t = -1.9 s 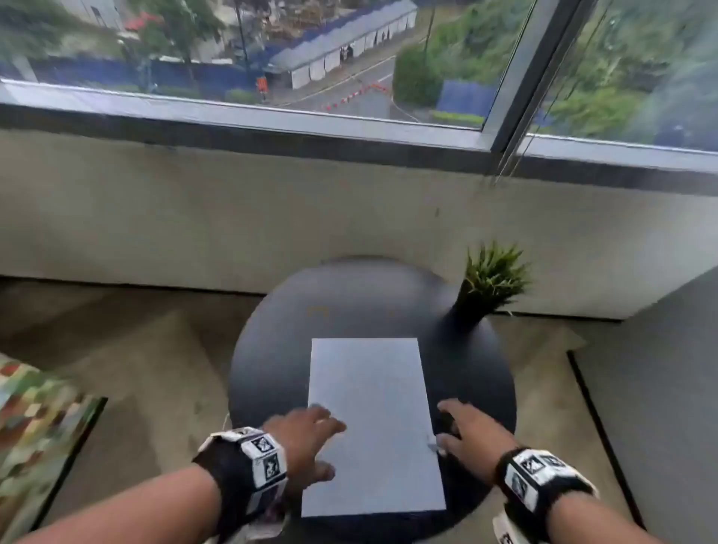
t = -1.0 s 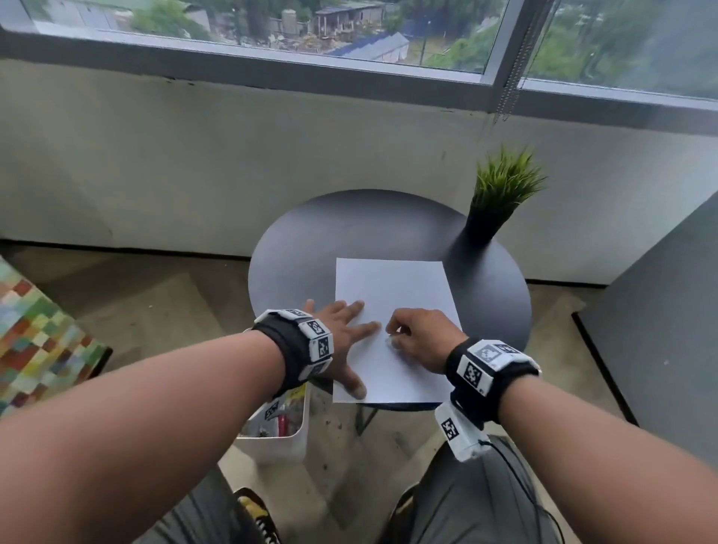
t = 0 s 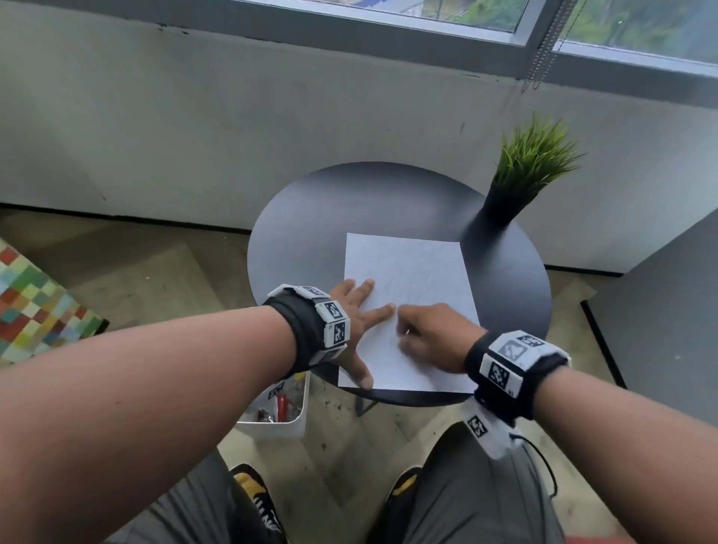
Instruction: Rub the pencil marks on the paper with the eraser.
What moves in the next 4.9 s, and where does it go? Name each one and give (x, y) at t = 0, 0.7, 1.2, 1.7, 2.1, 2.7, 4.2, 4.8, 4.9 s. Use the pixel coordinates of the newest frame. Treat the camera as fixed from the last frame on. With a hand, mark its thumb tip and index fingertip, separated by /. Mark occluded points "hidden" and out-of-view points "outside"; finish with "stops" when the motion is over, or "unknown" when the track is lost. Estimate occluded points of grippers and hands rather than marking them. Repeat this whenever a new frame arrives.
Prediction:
small white eraser: (403, 334) (415, 325) (391, 375) (427, 331) (428, 342) hidden hidden (414, 334) (399, 358)
left hand: (369, 384)/(393, 302) (368, 388)/(403, 310) (370, 388)/(407, 309) (371, 387)/(411, 310) (371, 391)/(411, 313) (383, 391)/(414, 313) (388, 394)/(417, 317) stops
right hand: (402, 334)/(402, 332) (419, 323)/(423, 320) (396, 376)/(405, 374) (433, 330)/(435, 327) (430, 338)/(437, 336) (402, 363)/(403, 364) (409, 374)/(406, 371) (415, 336)/(419, 328) (406, 358)/(408, 353)

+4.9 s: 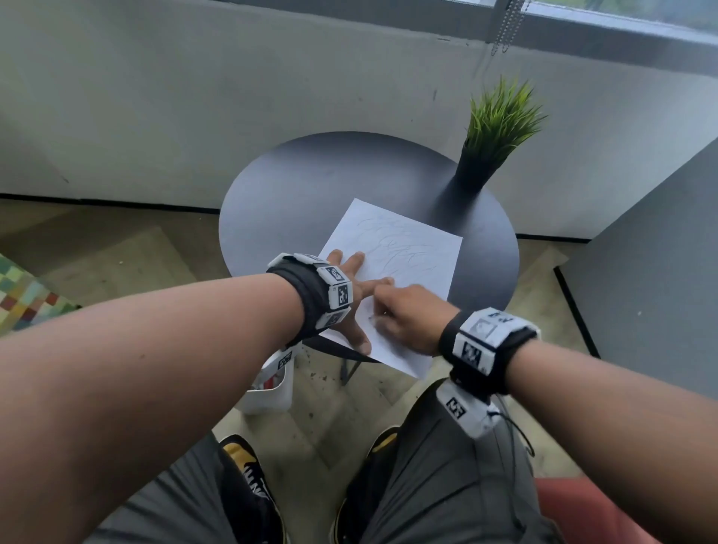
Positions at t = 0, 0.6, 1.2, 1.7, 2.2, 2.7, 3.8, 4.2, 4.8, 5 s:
white sheet of paper with pencil marks: (386, 280) (384, 280) (383, 275) (382, 274) (381, 269) (381, 270) (360, 298) stops
small white eraser: (374, 319) hidden hidden hidden hidden (431, 292) hidden hidden hidden (411, 298)
left hand: (365, 353)/(390, 279) (369, 352)/(394, 276) (375, 353)/(394, 272) (376, 346)/(392, 268) (385, 352)/(393, 265) (380, 350)/(390, 268) (394, 348)/(397, 271) (396, 355)/(400, 269) (400, 356)/(404, 271) (403, 355)/(404, 269)
right hand: (380, 317)/(383, 314) (412, 300)/(415, 296) (402, 316)/(405, 314) (411, 308)/(418, 305) (398, 338)/(404, 333) (432, 289)/(437, 288) (394, 318)/(395, 315) (409, 310)/(412, 306) (399, 342)/(403, 337) (413, 296)/(420, 294)

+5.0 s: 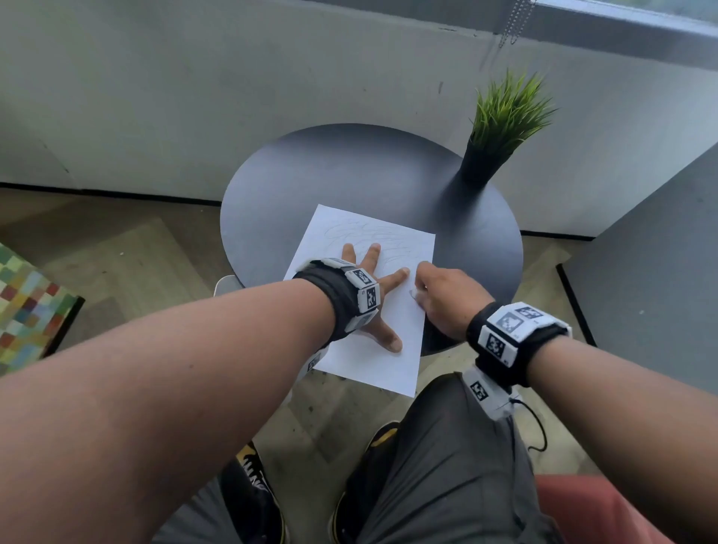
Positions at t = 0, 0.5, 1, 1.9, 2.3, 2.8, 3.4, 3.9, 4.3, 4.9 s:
white sheet of paper with pencil marks: (362, 292) (370, 296) (371, 294) (370, 295) (370, 295) (370, 295) (371, 295) (374, 292) (378, 291) (380, 290)
small white eraser: (414, 294) (431, 286) (417, 294) (392, 308) (402, 311) (403, 300) (403, 287) (415, 288) (378, 315) hidden
left hand: (405, 351)/(407, 264) (377, 346)/(386, 267) (376, 351)/(387, 267) (376, 350)/(389, 266) (376, 351)/(388, 267) (376, 351)/(387, 267) (378, 352)/(388, 266) (369, 349)/(375, 267) (370, 350)/(372, 264) (376, 347)/(376, 263)
right hand: (416, 292)/(423, 290) (432, 283)/(443, 286) (398, 299)/(399, 296) (397, 308)/(400, 304) (407, 312)/(410, 307) (404, 284)/(410, 280) (405, 287)/(410, 284) (417, 287)/(424, 286) (381, 315)/(384, 314) (384, 286)/(387, 283)

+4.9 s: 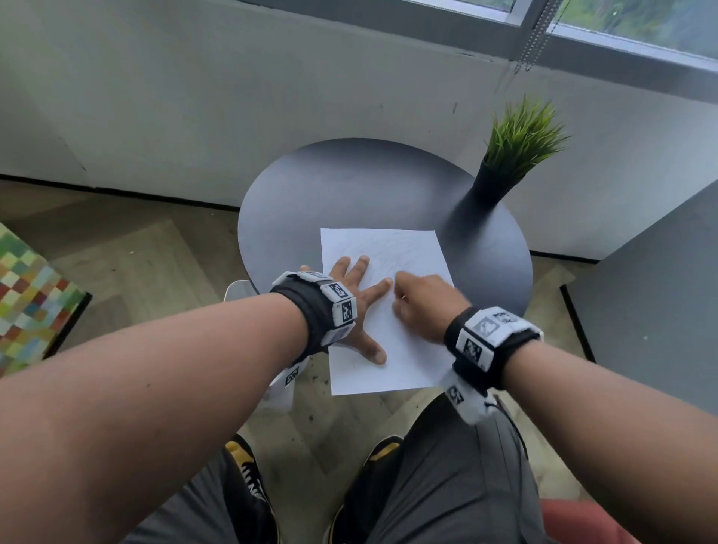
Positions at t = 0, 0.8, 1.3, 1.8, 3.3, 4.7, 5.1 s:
white sheet of paper with pencil marks: (392, 303) (392, 302) (406, 293) stops
small white eraser: hidden hidden hidden hidden (407, 305) (398, 352) (410, 352)
left hand: (387, 359)/(389, 276) (387, 361)/(388, 277) (379, 363)/(381, 279) (377, 363)/(381, 279) (370, 364)/(384, 278) (366, 361)/(400, 285) (365, 360)/(399, 285)
right hand: (397, 300)/(399, 296) (374, 328)/(368, 324) (392, 322)/(396, 321) (383, 315)/(384, 312) (408, 306)/(415, 303) (401, 354)/(408, 351) (415, 355)/(423, 353)

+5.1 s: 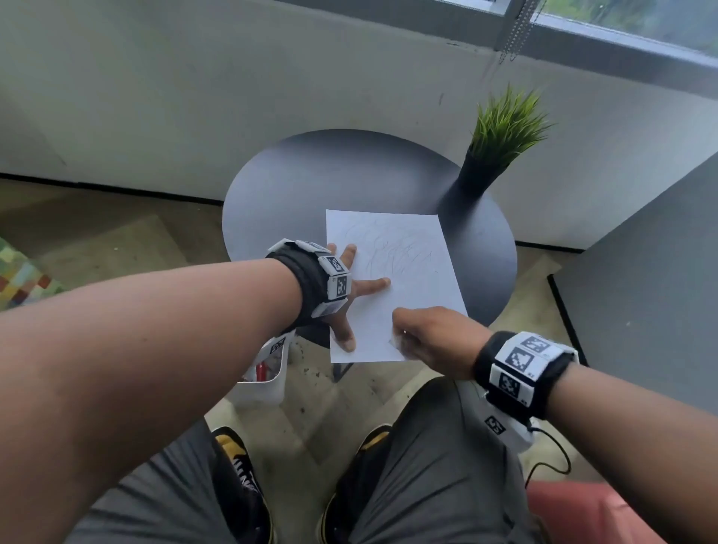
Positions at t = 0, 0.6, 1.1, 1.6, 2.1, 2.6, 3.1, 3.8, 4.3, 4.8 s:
white sheet of paper with pencil marks: (392, 280) (391, 281) (406, 276) (416, 289) (418, 293) (418, 294) (417, 292) (416, 290) (417, 283) (415, 282)
small white eraser: (396, 340) (432, 305) (398, 315) (371, 269) (376, 276) (379, 276) (383, 277) (383, 278) (377, 308) (370, 341)
left hand: (353, 349)/(386, 274) (354, 350)/(387, 275) (351, 329)/(346, 255) (361, 337)/(361, 264) (363, 344)/(364, 266) (362, 346)/(364, 269) (363, 342)/(361, 264) (355, 348)/(368, 268) stops
right hand: (401, 342)/(409, 341) (435, 302)/(443, 302) (401, 312)/(405, 310) (373, 266)/(380, 264) (377, 272)/(382, 270) (360, 308)/(364, 303) (386, 275)/(394, 273) (387, 277)/(391, 275) (372, 308)/(371, 306) (373, 335)/(377, 331)

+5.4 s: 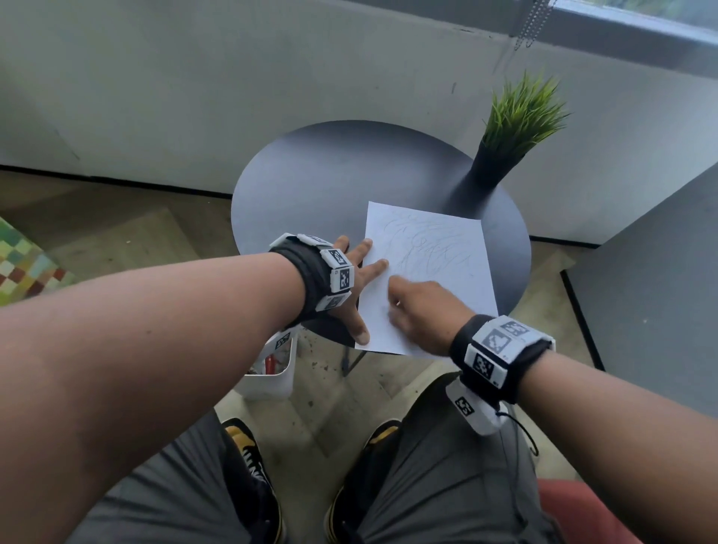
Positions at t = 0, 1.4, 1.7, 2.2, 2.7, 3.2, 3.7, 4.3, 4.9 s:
white sheet of paper with pencil marks: (426, 276) (419, 313) (419, 311) (419, 309) (419, 310) (420, 311) (417, 312) (414, 310) (410, 309)
small white eraser: hidden (377, 323) (384, 314) (395, 298) (381, 302) (394, 312) (408, 289) (413, 290) (391, 325)
left hand: (364, 341)/(383, 257) (369, 342)/(390, 266) (368, 340)/(392, 263) (368, 342)/(392, 263) (368, 343)/(394, 267) (366, 342)/(397, 269) (363, 341)/(400, 270) (389, 343)/(393, 272) (383, 345)/(399, 267)
right hand: (391, 307)/(397, 304) (383, 318)/(386, 316) (381, 320)/(383, 317) (398, 294)/(403, 290) (383, 297)/(388, 294) (395, 310)/(403, 306) (410, 286)/(417, 282) (416, 285)/(423, 284) (397, 320)/(402, 318)

